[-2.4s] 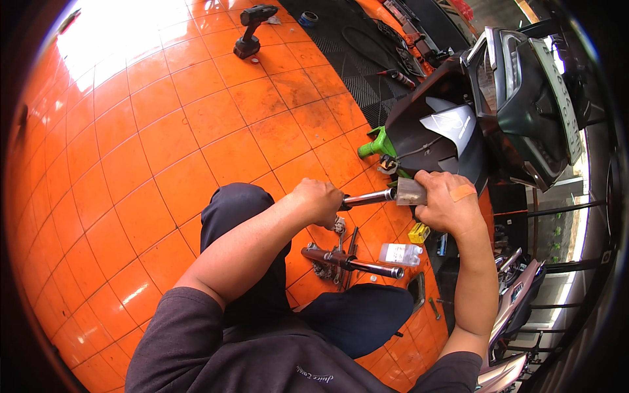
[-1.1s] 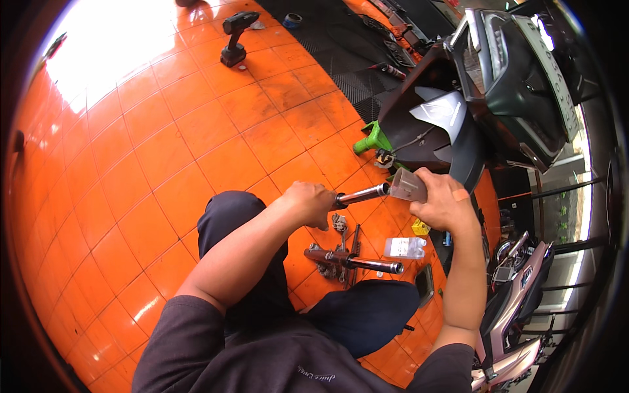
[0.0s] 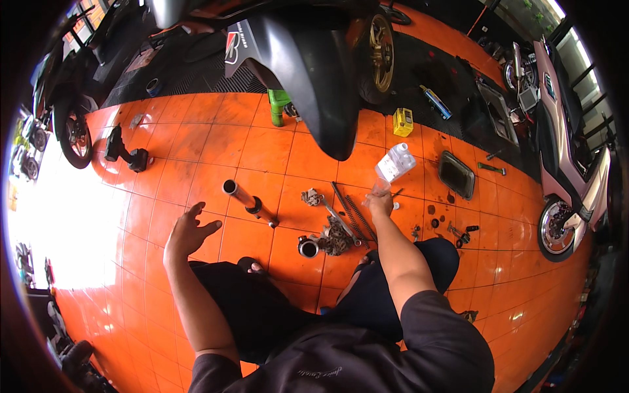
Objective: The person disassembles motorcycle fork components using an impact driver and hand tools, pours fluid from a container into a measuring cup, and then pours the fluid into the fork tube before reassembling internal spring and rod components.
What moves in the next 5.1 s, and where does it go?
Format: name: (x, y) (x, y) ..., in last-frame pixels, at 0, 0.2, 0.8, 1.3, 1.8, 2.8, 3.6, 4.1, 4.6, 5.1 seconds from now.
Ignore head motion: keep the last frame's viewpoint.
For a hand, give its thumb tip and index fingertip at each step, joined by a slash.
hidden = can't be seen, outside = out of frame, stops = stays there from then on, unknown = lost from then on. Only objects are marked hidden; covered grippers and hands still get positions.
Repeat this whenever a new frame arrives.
long steel fork spring: (360, 216) (360, 216) (360, 216) (358, 217) (367, 209) (185, 127) (196, 129) (222, 174) (228, 188) hidden
left hand: (219, 226)/(200, 204) (226, 224)/(207, 208) (230, 215)/(217, 196) (229, 220)/(210, 199) (240, 221)/(220, 193) (267, 186)/(243, 155) (264, 186)/(252, 166) (261, 187)/(250, 168) (258, 188)/(247, 167) (260, 190)/(244, 166)
right hand: (366, 194)/(377, 190) (365, 197)/(375, 191) (363, 226)/(370, 226) (357, 244)/(362, 233) (392, 198)/(396, 195) (169, 50)/(182, 8) (178, 55)/(191, 24) (231, 183)/(234, 163) (239, 192)/(244, 171) (318, 205)/(323, 177)

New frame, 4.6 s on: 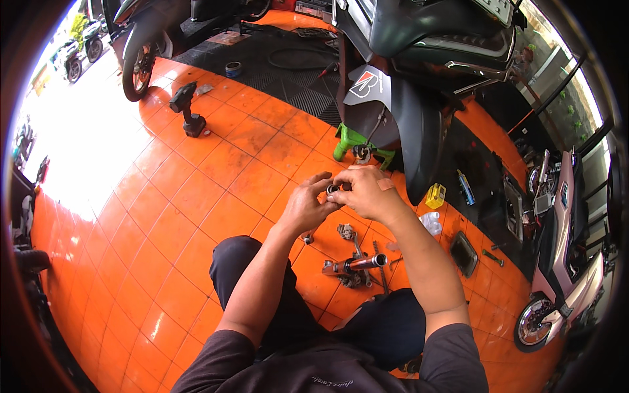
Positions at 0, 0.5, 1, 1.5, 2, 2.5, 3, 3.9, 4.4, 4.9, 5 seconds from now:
long steel fork spring: (381, 271) (381, 271) (381, 271) (381, 271) (418, 276) (511, 247) (462, 230) (387, 249) (370, 256) hidden hidden
left hand: (340, 202)/(334, 181) (341, 204)/(332, 179) (309, 215)/(286, 157) (346, 263)/(321, 210) (370, 274)/(360, 230) (370, 269)/(365, 236) (382, 271)/(377, 242) (379, 265)/(380, 251) (376, 266)/(378, 249) (361, 271)/(357, 240) (359, 275)/(354, 235)
right hand: (333, 197)/(339, 183) (393, 229)/(399, 212) (392, 286)/(393, 286) (375, 285)/(378, 285) (413, 303)/(413, 302) (472, 267)/(482, 252) (403, 257)/(413, 238) (373, 262)/(381, 248) (369, 264)/(380, 248) (434, 262)/(447, 250) (447, 267)/(454, 261)

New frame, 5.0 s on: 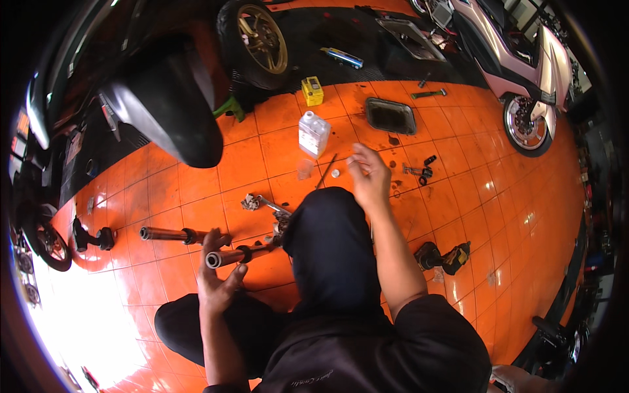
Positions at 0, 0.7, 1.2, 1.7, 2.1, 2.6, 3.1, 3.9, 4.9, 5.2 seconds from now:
rectangular metal drain tray: (391, 116) (391, 116) (391, 116) (391, 116) (391, 116) (385, 119) (365, 152) (349, 168) stops
small round metal fork cap: hidden hidden (356, 200) (319, 255) (271, 292) hidden hidden hidden (194, 331) (223, 275)
left hand: (243, 267)/(212, 233) (264, 318)/(253, 293) (291, 317)/(284, 288) (338, 249)/(335, 227) (292, 278)/(287, 268) (282, 291)/(276, 288) (281, 278)/(278, 277) (289, 287)/(285, 282) (196, 328)/(193, 309) (222, 281)/(202, 265)
right hand: (349, 164)/(354, 150) (359, 204)/(366, 194) (350, 201)/(355, 199) (352, 239)/(346, 218) (395, 168)/(403, 161) (365, 143)/(370, 138) (349, 195)/(352, 188) (411, 186)/(412, 179) (370, 247)/(374, 250) (392, 249)/(394, 253)

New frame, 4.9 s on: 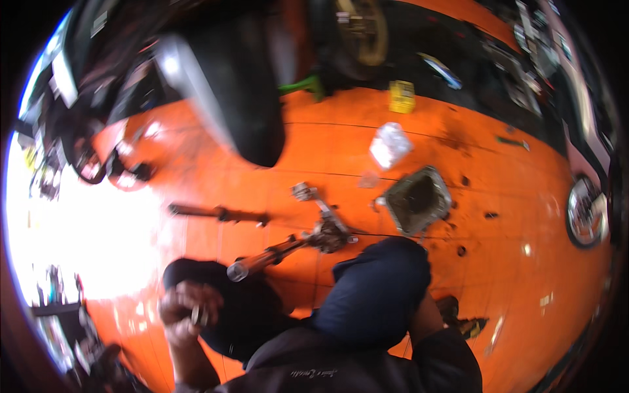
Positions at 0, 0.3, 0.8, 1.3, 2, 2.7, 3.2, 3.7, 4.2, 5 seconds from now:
small round metal fork cap: (199, 315) (230, 280) (242, 267) (219, 289) (246, 291) (239, 301) (235, 274) stops
left hand: (202, 327)/(206, 304) (246, 288)/(230, 265) (260, 273)/(246, 252) (211, 277)/(223, 271) (247, 296)/(258, 282) (244, 293)/(256, 286) (255, 276)/(259, 263) (273, 276)/(256, 251) (273, 277)/(256, 252) (266, 286)/(257, 261)
right hand: (400, 278)/(402, 281) (419, 289)/(419, 292) (432, 297)/(430, 300) (458, 235)/(468, 222) (271, 291)/(262, 272) (265, 301)/(256, 285) (263, 272)/(253, 261) (259, 272)/(246, 251) (429, 221)/(434, 215) (397, 277)/(399, 277)

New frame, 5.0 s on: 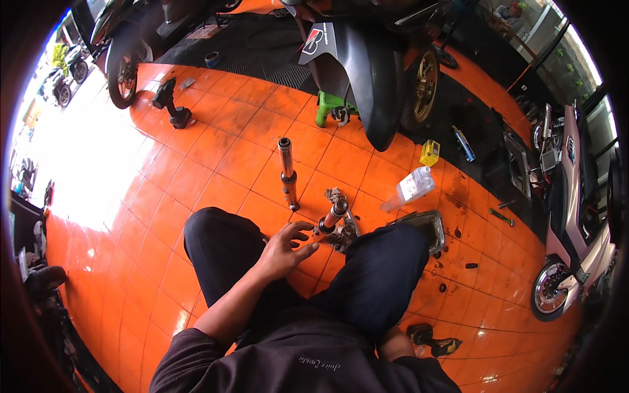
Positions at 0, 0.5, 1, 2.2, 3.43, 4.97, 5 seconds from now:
T-handle fork cap press tool: hidden (470, 234) (433, 178) (400, 237) (398, 217) stops
left hand: (317, 246)/(309, 226) (309, 217)/(313, 200) (404, 236)/(404, 168) (384, 291)/(396, 240) (381, 274)/(388, 231) stops
right hand: (386, 295)/(386, 296) (450, 256)/(455, 250) (397, 225)/(428, 190) (421, 239)/(430, 209) (416, 227)/(431, 184) (403, 228)/(421, 190) (400, 228)/(420, 188)

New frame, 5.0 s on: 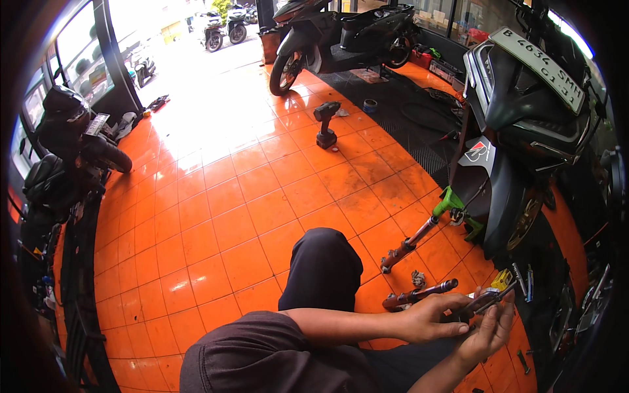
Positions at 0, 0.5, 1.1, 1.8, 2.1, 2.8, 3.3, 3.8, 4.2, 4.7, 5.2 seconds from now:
T-handle fork cap press tool: (486, 300) (486, 302) (477, 291) (498, 265) (490, 261) (510, 269) (498, 265) (487, 261) (486, 265) (475, 262) (466, 267)
left hand: (462, 333)/(474, 309) (459, 332)/(472, 307) (451, 327)/(463, 305) (476, 297)/(483, 275) (478, 288)/(486, 262) (484, 293)/(500, 261) (477, 287)/(494, 255) (470, 285)/(483, 260) (470, 287)/(482, 266) (462, 284)/(469, 266) (457, 286)/(461, 271)
right hand: (486, 309)/(506, 290) (481, 307)/(502, 288) (469, 308)/(492, 284) (471, 302)/(481, 290) (479, 292)/(486, 285) (509, 299)/(489, 286) (478, 297)/(494, 279) (470, 298)/(475, 285) (464, 296)/(471, 288) (458, 295)/(464, 286) (453, 296)/(458, 288)

